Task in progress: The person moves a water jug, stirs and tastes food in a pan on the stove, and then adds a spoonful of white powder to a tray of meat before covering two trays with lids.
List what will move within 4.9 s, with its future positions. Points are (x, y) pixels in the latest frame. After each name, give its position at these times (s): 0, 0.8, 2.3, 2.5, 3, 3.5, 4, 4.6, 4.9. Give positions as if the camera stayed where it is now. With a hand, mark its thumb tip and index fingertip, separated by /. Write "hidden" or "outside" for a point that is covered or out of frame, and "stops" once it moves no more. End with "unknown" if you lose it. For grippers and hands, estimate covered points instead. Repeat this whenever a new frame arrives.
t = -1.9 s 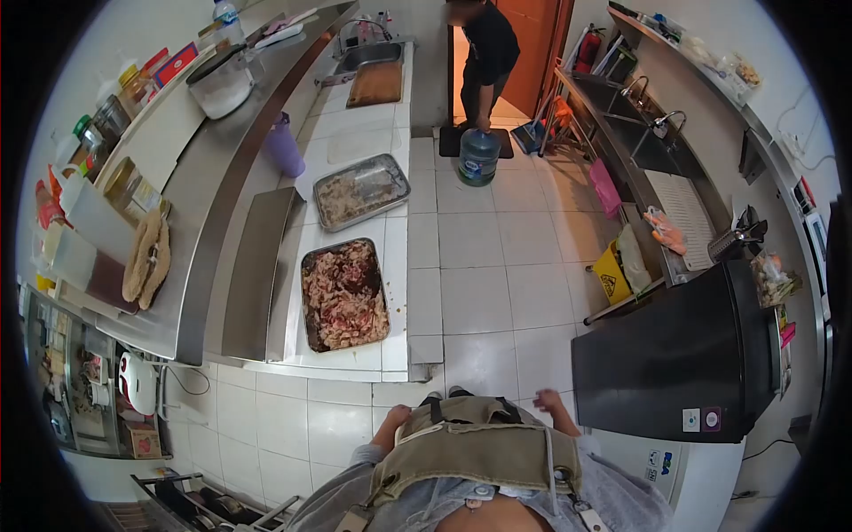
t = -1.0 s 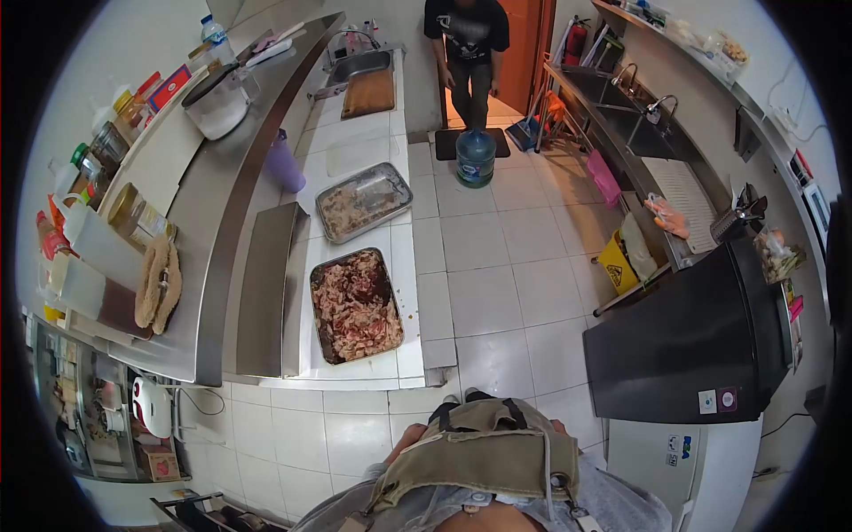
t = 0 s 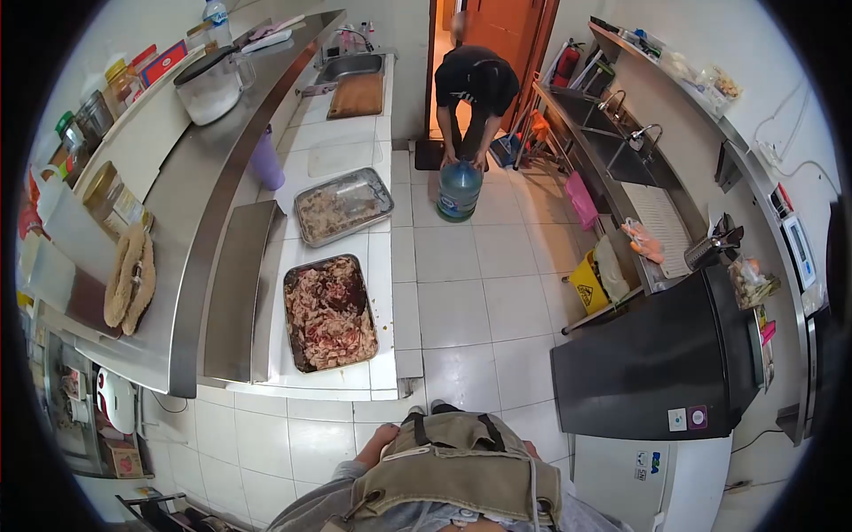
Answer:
blue water jug: (458, 192) (458, 192) (448, 346) (470, 341) (476, 329) (487, 300) (502, 298) (522, 311) (528, 319)
left hand: (400, 430)/(399, 433) (414, 413)/(415, 410) (416, 485)/(419, 486) (421, 481)/(421, 480) (397, 387)/(374, 384) (394, 373)/(378, 369) (396, 373)/(381, 368) (401, 371)/(385, 366) (401, 373)/(387, 366)
right hand: (509, 446)/(515, 447) (513, 387)/(513, 389) (486, 335)/(486, 333) (491, 338)/(493, 332) (475, 344)/(481, 323) (470, 331)/(478, 317) (474, 331)/(481, 326) (492, 339)/(505, 340) (504, 341)/(513, 347)

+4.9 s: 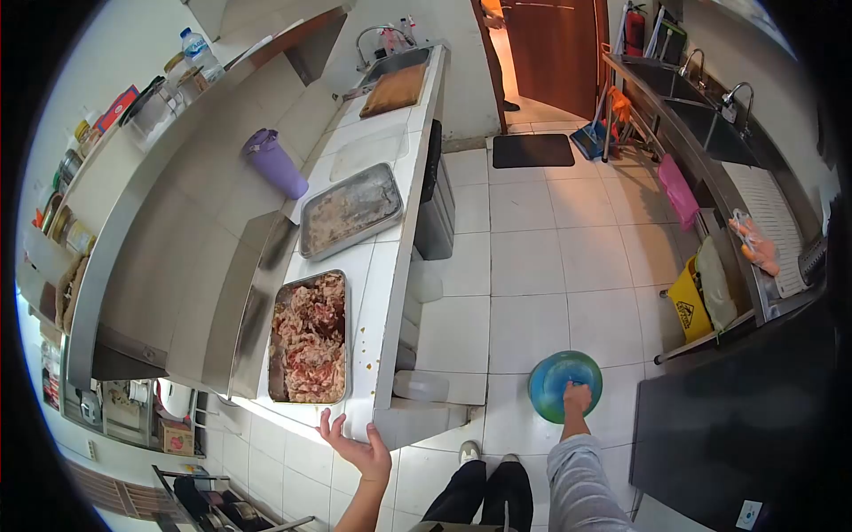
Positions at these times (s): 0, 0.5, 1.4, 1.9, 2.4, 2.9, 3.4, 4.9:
blue water jug: (564, 386) (572, 385) (572, 383) (569, 389) (533, 417) (495, 451) (471, 474) (391, 463)
left hand: (367, 429)/(344, 418) (367, 429)/(343, 419) (354, 418)/(329, 420) (351, 416)/(328, 418) (347, 418)/(320, 422) (410, 483)/(394, 486) (516, 484)/(494, 498) (386, 481)/(359, 479)
right hand: (570, 382)/(581, 389) (581, 374)/(589, 383) (585, 366)/(574, 375) (574, 380)/(574, 386) (538, 431)/(544, 424) (501, 469)/(499, 462) (481, 485)/(464, 474) (389, 480)/(393, 448)

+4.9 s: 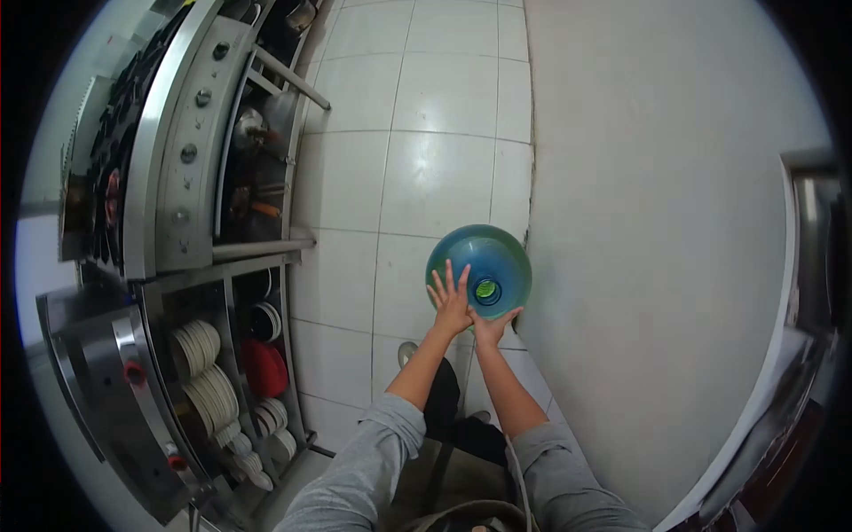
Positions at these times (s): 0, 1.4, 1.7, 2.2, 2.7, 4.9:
blue water jug: (479, 275) outside stops
left hand: (467, 308)/(464, 264) (278, 273)/(288, 276) (182, 222)/(195, 212) (183, 216)/(192, 224) (215, 297)/(214, 302) unknown
right hand: (467, 308)/(521, 308) (479, 19)/(491, 20) (420, 82)/(422, 86) (130, 123)/(138, 139) (91, 187)/(95, 200) (75, 163)/(84, 176)

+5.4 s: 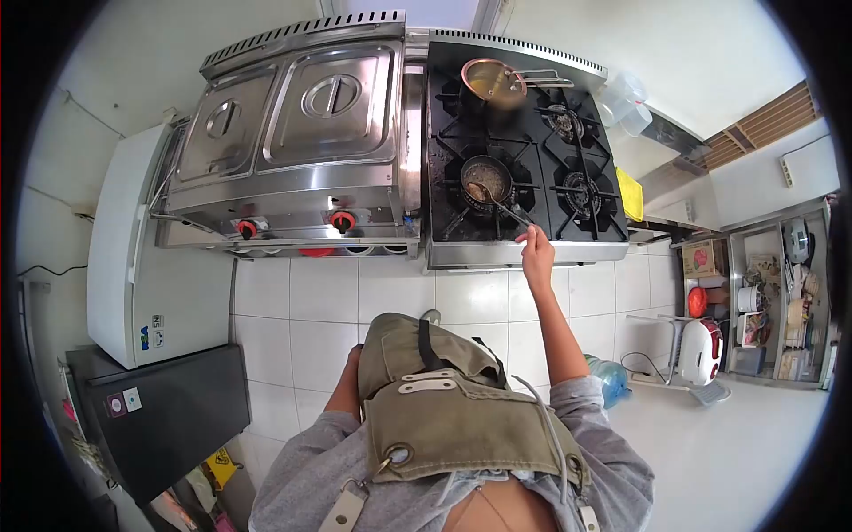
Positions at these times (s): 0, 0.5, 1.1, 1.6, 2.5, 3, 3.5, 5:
metal spoon: (501, 206) (496, 204) (502, 202) (521, 193) (518, 210) (645, 309) (668, 373) (668, 397)
piece of cooked meat: (475, 192) (473, 192) (477, 190) (509, 164) (487, 184) (601, 292) (607, 354) (596, 394)
right hand: (533, 228)/(524, 236) (528, 228)/(524, 222) (539, 220)/(529, 216) (536, 227)/(529, 225) (554, 243)/(545, 248) (717, 332)/(701, 340) (752, 417)/(723, 405) (756, 436)/(732, 420)

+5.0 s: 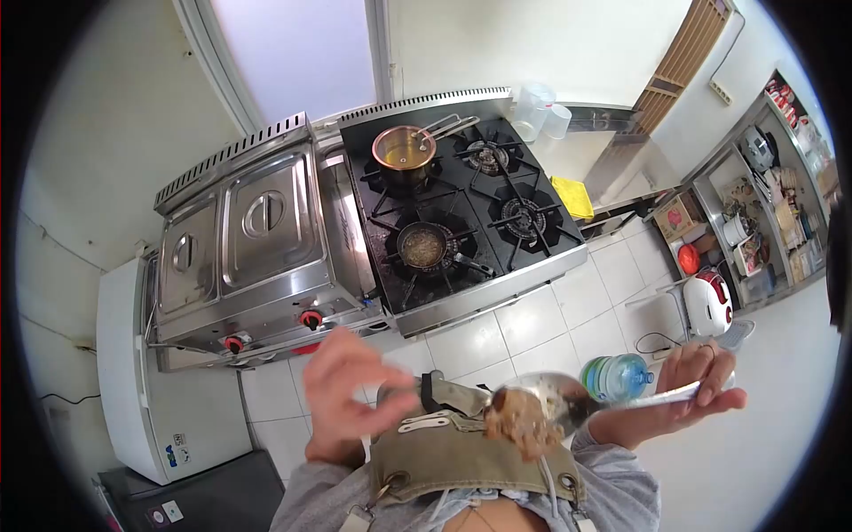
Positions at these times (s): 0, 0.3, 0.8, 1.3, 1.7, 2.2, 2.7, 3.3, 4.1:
metal spoon: (599, 406) (567, 371) (559, 373) (556, 394) (573, 379) (593, 408) (581, 398) (572, 402) (588, 420)
piece of cooked meat: (518, 422) (495, 377) (496, 384) (497, 392) (519, 378) (530, 412) (521, 400) (515, 412) (527, 434)
left hand: (415, 381)/(414, 368) (485, 431)/(498, 432) (472, 380)/(498, 378) (532, 377)/(541, 344) (301, 306)/(329, 306) (385, 430)/(386, 447) (387, 413)/(401, 429) (385, 409)/(401, 421) (383, 413)/(399, 421)
right hand: (741, 402)/(702, 398) (719, 373)/(676, 376) (701, 372)/(657, 373) (702, 394)/(659, 393) (715, 358)/(673, 372) (730, 365)/(688, 380) (728, 377)/(686, 384) (721, 349)/(681, 369) (736, 358)/(697, 376)

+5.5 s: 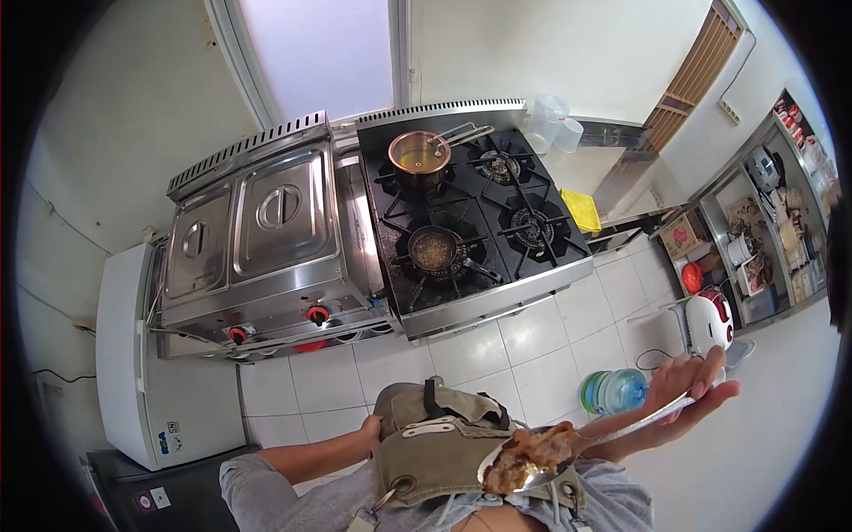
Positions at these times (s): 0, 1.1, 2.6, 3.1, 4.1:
metal spoon: (590, 442) (590, 434) (590, 420) (593, 424) (668, 461)
piece of cooked meat: (528, 456) (529, 448) (526, 433) (527, 438) (585, 522)
right hand: (740, 384)/(701, 387) (739, 371)/(702, 380) (733, 352)/(703, 372) (740, 351)/(709, 370) (775, 305)/(740, 336)

